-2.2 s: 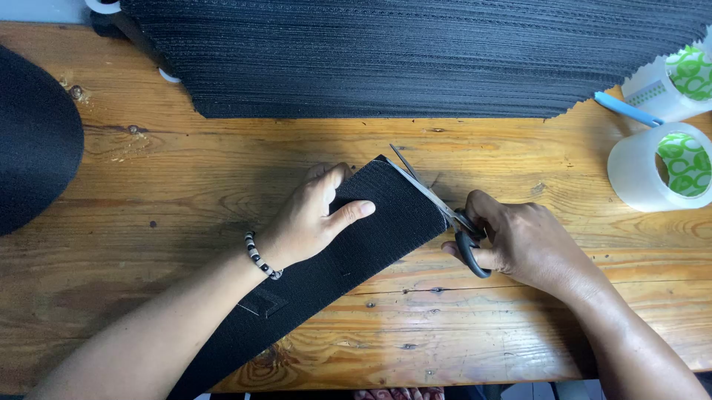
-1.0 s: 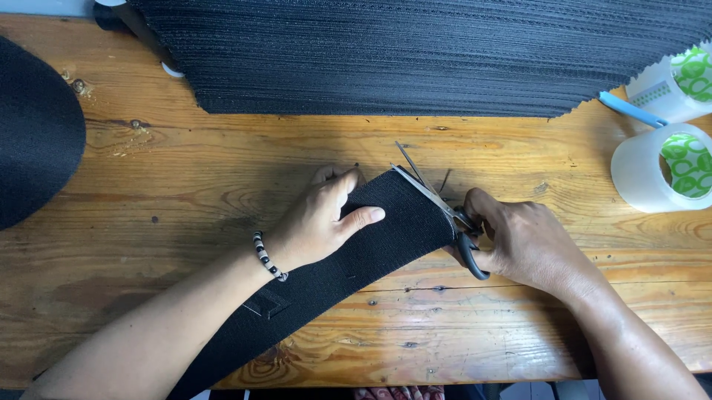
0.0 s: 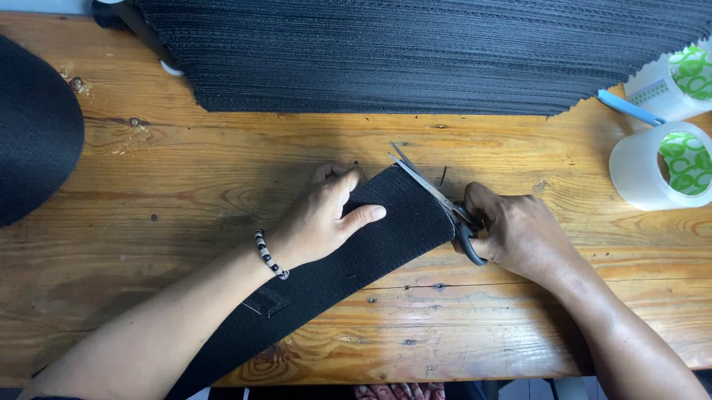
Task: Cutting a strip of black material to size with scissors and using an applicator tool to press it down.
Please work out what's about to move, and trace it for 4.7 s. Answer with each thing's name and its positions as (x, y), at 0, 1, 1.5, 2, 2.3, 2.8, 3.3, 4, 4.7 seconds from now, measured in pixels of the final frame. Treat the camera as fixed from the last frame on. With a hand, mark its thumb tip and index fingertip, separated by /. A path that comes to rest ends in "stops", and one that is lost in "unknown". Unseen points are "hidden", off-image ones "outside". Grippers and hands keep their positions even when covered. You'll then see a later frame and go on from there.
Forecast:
black-handled scissors: (447, 204) (444, 201) (446, 201) (453, 200) (487, 180) (480, 181) (464, 184) (464, 194) (454, 196)
left hand: (383, 209)/(368, 191) (384, 210)/(371, 194) (387, 210)/(372, 191) (382, 211)/(367, 196) (381, 211)/(356, 202) (385, 211)/(367, 204) (386, 212)/(373, 202) (386, 212)/(373, 201) (387, 213)/(376, 196)
right hand: (454, 240)/(475, 219) (452, 236)/(472, 213) (459, 234)/(477, 216) (456, 235)/(472, 220) (477, 217)/(500, 208) (478, 231)/(485, 202) (475, 231)/(485, 197) (474, 241)/(489, 206) (469, 238)/(480, 209)

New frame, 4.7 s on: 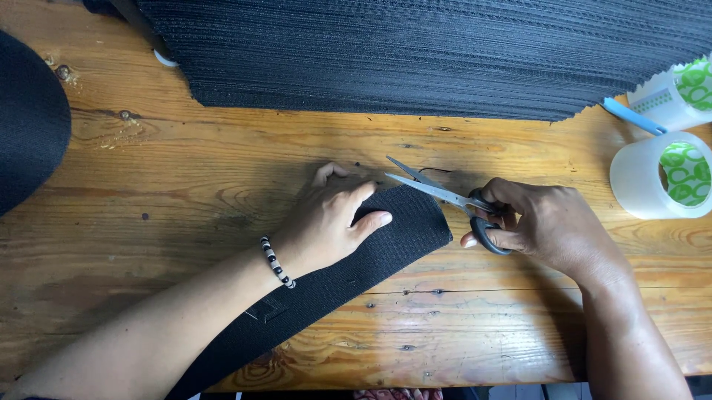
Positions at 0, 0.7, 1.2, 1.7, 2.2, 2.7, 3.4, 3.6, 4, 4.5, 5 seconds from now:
black-handled scissors: (457, 200) (457, 200) (458, 200) (472, 190) (462, 201) (460, 201) stops
right hand: (472, 244)/(483, 215) (471, 242)/(484, 217) (466, 244)/(497, 223) (475, 235)/(493, 216) (473, 249)/(489, 219) (473, 246)/(486, 218) (471, 246)/(486, 220) (472, 244)/(484, 220) (469, 245)/(492, 223) stops

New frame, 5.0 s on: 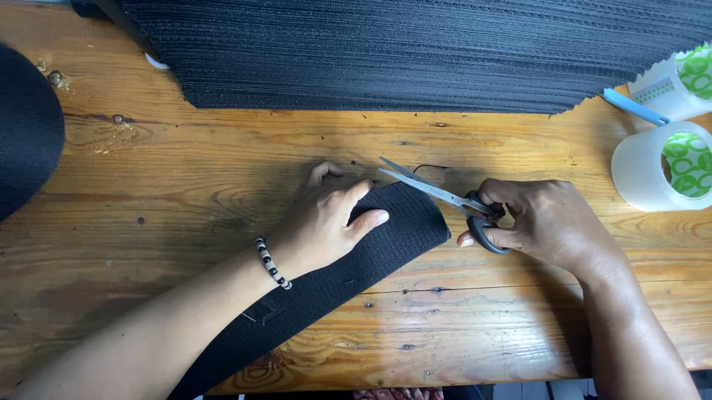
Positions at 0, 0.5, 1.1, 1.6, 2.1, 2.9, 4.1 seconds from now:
black-handled scissors: (454, 200) (454, 201) (472, 188) (463, 200) stops
left hand: (386, 214)/(385, 190) (387, 214)/(384, 191) (387, 214)/(372, 202) (387, 216)/(374, 200) (384, 216)/(364, 206) (380, 217)/(361, 207) (382, 216)/(370, 202)

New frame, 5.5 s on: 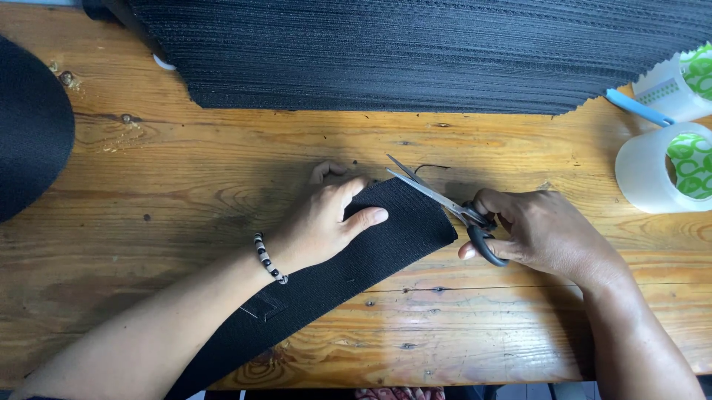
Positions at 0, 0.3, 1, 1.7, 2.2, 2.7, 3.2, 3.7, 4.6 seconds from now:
black-handled scissors: (454, 208) (455, 207) (458, 207) (453, 208) (452, 207) (450, 205) (449, 202) (452, 203) (461, 192)
left hand: (385, 214)/(384, 188) (384, 215)/(383, 186) (385, 213)/(386, 184) (384, 214)/(381, 194) (383, 214)/(386, 185) (384, 212)/(387, 179) (382, 213)/(363, 205) (384, 212)/(388, 180) (385, 211)/(375, 190)
right hand: (465, 256)/(487, 227) (463, 255)/(486, 228) (467, 257)/(490, 225) (462, 258)/(483, 229) (461, 257)/(486, 228) (459, 253)/(487, 225) (458, 251)/(484, 225) (458, 251)/(486, 225) (458, 239)/(480, 219)

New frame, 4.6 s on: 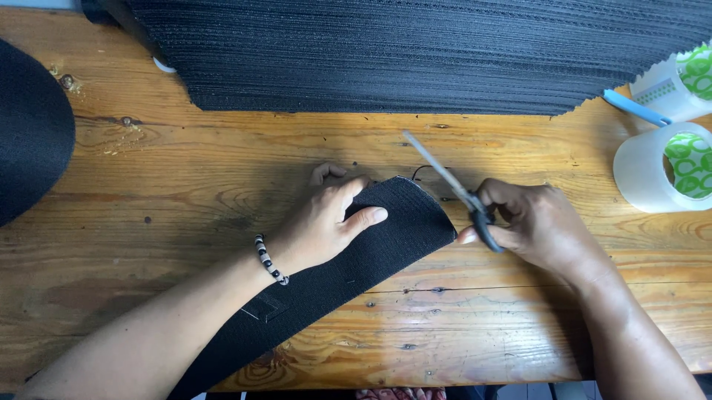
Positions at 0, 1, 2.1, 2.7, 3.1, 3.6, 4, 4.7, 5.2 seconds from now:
black-handled scissors: (462, 193) (471, 180) (479, 176) (475, 184) (476, 187) (480, 194) (478, 197) (472, 201) (471, 203)
strip of black material: (309, 284) (304, 292) (326, 292) (327, 284) stops
left hand: (386, 212)/(375, 191) (387, 198)/(375, 175) (399, 186)/(391, 178) (394, 190)/(390, 174) (392, 189)/(389, 175) (391, 189)/(386, 175) (393, 187)/(391, 190) (392, 187)/(389, 176) (394, 186)/(393, 188)
right hand: (458, 239)/(480, 220) (434, 226)/(441, 203) (448, 217)/(454, 195) (478, 233)/(478, 204) (488, 232)/(490, 221) (494, 230)/(489, 226) (487, 234)/(482, 229) (485, 234)/(484, 230) (480, 243)/(487, 235)

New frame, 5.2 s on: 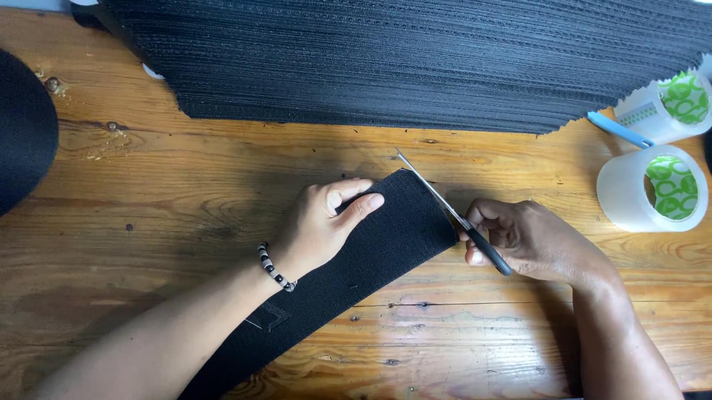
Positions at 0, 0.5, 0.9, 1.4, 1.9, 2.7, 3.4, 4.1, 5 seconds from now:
black-handled scissors: (456, 216) (459, 204) (451, 210) (450, 208) stops
left hand: (379, 198)/(379, 199) (379, 196)/(364, 216) (379, 195)/(355, 217) (378, 198)/(381, 194) (379, 198)/(380, 188) stops
right hand: (464, 256)/(471, 248) (465, 242)/(470, 240) (465, 253)/(473, 245) (460, 254)/(472, 241) (456, 255)/(475, 236) (454, 254)/(469, 225) (457, 252)/(472, 214) (457, 256)/(472, 230) (452, 252)/(468, 225)

